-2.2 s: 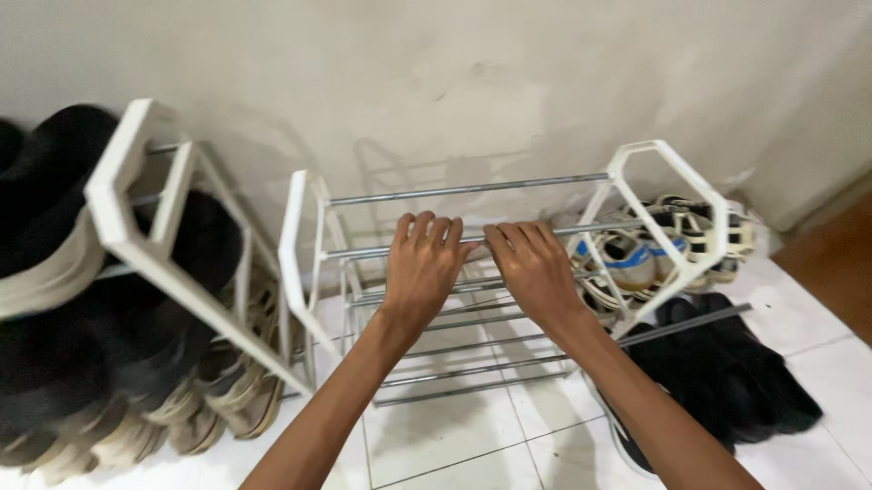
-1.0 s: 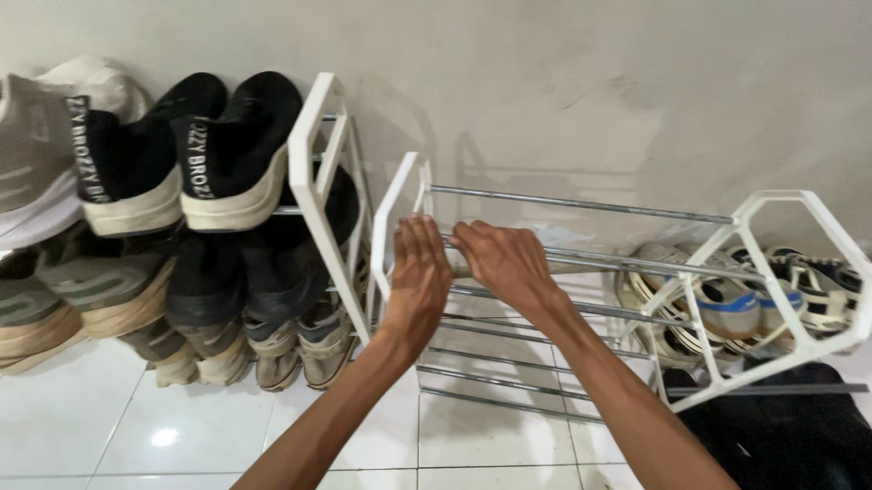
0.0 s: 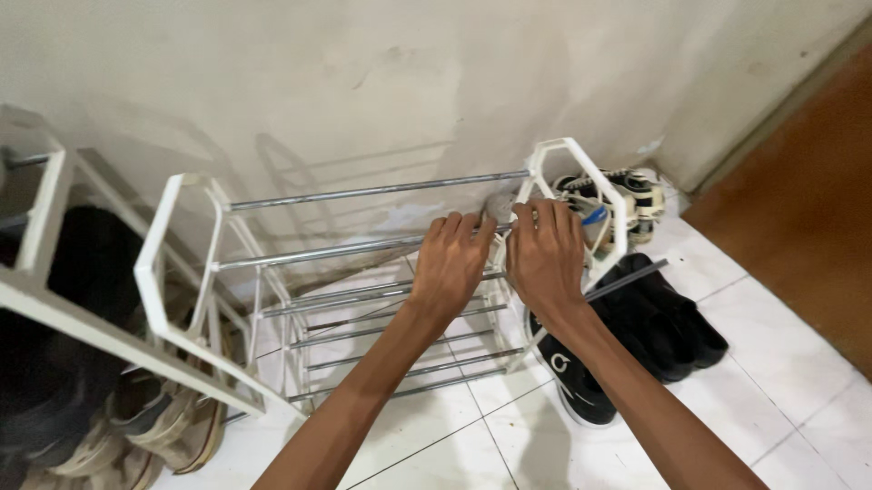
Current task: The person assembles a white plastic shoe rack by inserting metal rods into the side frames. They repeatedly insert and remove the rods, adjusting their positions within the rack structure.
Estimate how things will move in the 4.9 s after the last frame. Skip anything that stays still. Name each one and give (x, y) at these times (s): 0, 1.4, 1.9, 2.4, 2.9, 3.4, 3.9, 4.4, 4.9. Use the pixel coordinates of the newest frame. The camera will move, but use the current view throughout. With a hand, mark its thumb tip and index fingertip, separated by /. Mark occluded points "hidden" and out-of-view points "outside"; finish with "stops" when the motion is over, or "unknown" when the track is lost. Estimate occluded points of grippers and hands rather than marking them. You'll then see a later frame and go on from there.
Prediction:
metal rod: (398, 244) (425, 235) (418, 237) (409, 255) (427, 227) (427, 223) (424, 228) (432, 221) (424, 223)
white plastic shoe rack with metal rods: (398, 286) (398, 286) (398, 286) (396, 303) (387, 310) (384, 307) (380, 310) stops
left hand: (475, 248)/(487, 221) (468, 235)/(469, 223) (348, 243)/(326, 221) (270, 305)/(238, 255) (255, 321)/(224, 260) (245, 326)/(222, 260) (250, 316)/(224, 258) stops
right hand: (515, 228)/(516, 208) (501, 228)/(504, 206) (426, 234)/(417, 224) (306, 272)/(295, 260) (288, 268)/(281, 257) (284, 262)/(304, 259) (282, 265)/(277, 261) (277, 264)/(300, 261) (269, 267)/(286, 263)

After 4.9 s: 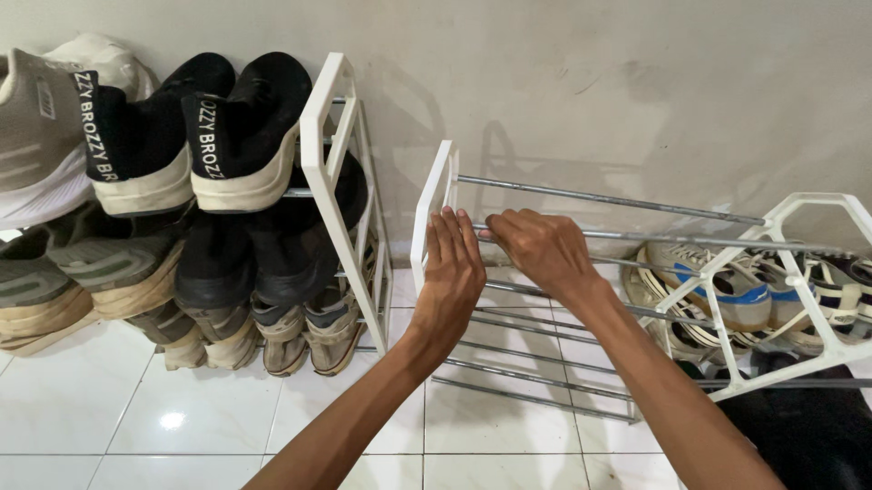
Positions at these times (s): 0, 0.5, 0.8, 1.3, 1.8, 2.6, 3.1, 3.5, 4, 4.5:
metal rod: (649, 238) (651, 232) (645, 241) (654, 229) (639, 233) (634, 248) (642, 235) (639, 240) (632, 247) (630, 230)
left hand: (451, 270)/(459, 212) (450, 269)/(454, 214) (451, 263)/(456, 211) (451, 267)/(455, 216) (447, 282)/(449, 236) (439, 295)/(442, 235) (435, 294)/(441, 234) (435, 295)/(437, 234) (435, 286)/(441, 233) (445, 283)/(438, 233)
right hand: (487, 231)/(501, 233) (481, 230)/(491, 224) (481, 230)/(484, 224) (481, 226)/(494, 230) (475, 238)/(485, 231) (479, 236)/(469, 221) (473, 230)/(477, 226) (459, 230)/(471, 219) (470, 229)/(463, 218) (453, 222)/(459, 219)

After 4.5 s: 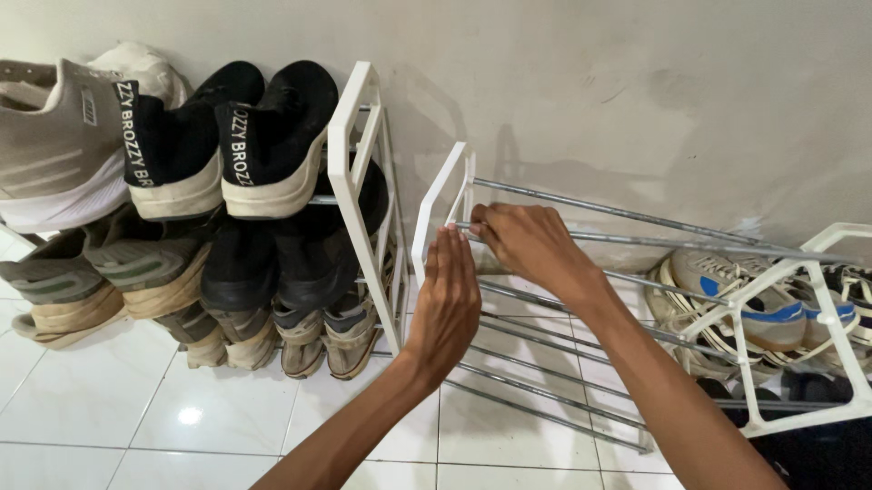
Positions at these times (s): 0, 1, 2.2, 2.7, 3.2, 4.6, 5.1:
metal rod: (654, 242) (667, 254) (604, 307) (610, 299) (615, 275) (603, 268) (644, 305)
white plastic shoe rack with metal rods: (610, 314) (609, 317) (567, 253) stops
left hand: (462, 288)/(457, 238) (459, 290)/(458, 239) (489, 323)/(512, 292) (507, 309)/(526, 289) (508, 281)/(527, 268) (504, 270)/(519, 256) (535, 299)/(541, 294)
right hand: (473, 227)/(479, 225) (488, 242)/(500, 241) (559, 313)/(551, 295) (592, 317)/(578, 299) (583, 281)/(576, 267) (567, 272)/(559, 253) (572, 306)/(576, 289)

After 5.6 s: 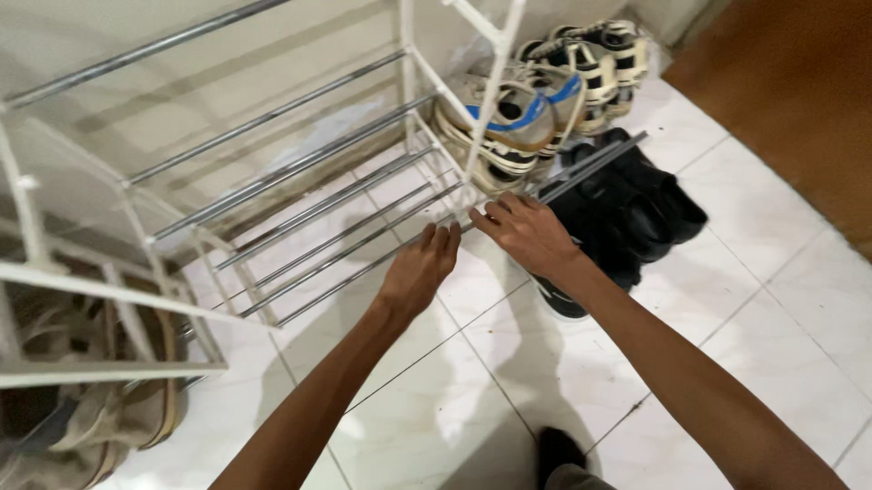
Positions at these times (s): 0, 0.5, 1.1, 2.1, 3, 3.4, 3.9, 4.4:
metal rod: (488, 218) (560, 195) (577, 181) (574, 173) (565, 193) stops
white plastic shoe rack with metal rods: (286, 166) (286, 166) (286, 166) (286, 166) (286, 166) (313, 172) (327, 207) (320, 249)
left hand: (431, 260)/(448, 225) (490, 258)/(496, 236) (510, 248)/(516, 236) (492, 236)/(497, 225) (263, 208)/(251, 180) (243, 233)/(233, 207) (253, 241)/(246, 245) (194, 240)/(164, 203)
right hand: (498, 231)/(477, 211) (552, 233)/(537, 215) (561, 218)/(551, 210) (524, 208)/(521, 202) (326, 185)/(317, 162) (335, 190)/(290, 177) (342, 227)/(308, 220) (208, 216)/(189, 198)

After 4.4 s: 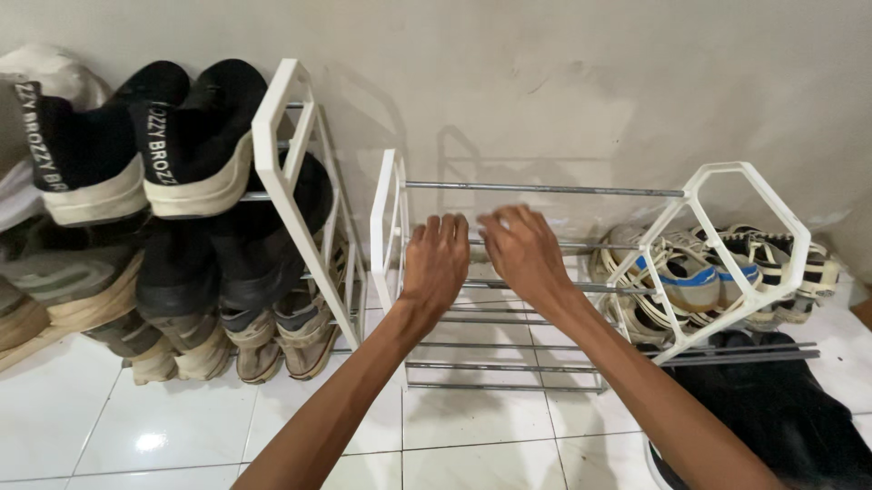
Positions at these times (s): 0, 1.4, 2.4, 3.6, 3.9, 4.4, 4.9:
white plastic shoe rack with metal rods: (540, 286) (541, 294) (539, 297) (544, 298) (549, 302) (548, 302) (539, 298)
left hand: (454, 246)/(453, 217) (391, 242)/(393, 186) (492, 216)/(508, 190) (493, 211)/(509, 198) (497, 209)/(510, 200) (440, 228)/(434, 196) (416, 246)/(403, 192)
right hand: (485, 235)/(481, 220) (425, 189)/(436, 189) (530, 208)/(535, 198) (520, 206)/(524, 203) (519, 213)/(523, 208) (473, 207)/(478, 194) (418, 196)/(425, 195)

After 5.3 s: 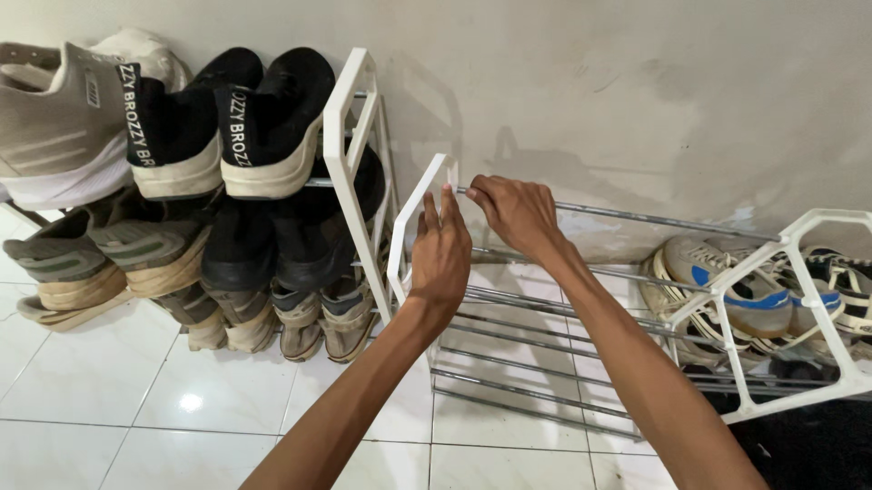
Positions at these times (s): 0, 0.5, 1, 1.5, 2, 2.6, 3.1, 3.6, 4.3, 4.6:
left hand: (444, 242)/(446, 199) (444, 242)/(447, 197) (442, 249)/(447, 206) (443, 243)/(447, 199) (437, 248)/(444, 200) (428, 245)/(437, 194) (420, 243)/(434, 191) (418, 240)/(425, 200) (499, 243)/(508, 196) (593, 245)/(604, 219)
right hand: (468, 191)/(476, 194) (464, 201)/(469, 192) (462, 196)/(467, 191) (461, 194)/(468, 190) (469, 197)/(462, 187) (467, 201)/(455, 182) (465, 198)/(452, 185) (450, 213)/(455, 211) (538, 222)/(548, 213) (625, 240)/(632, 221)

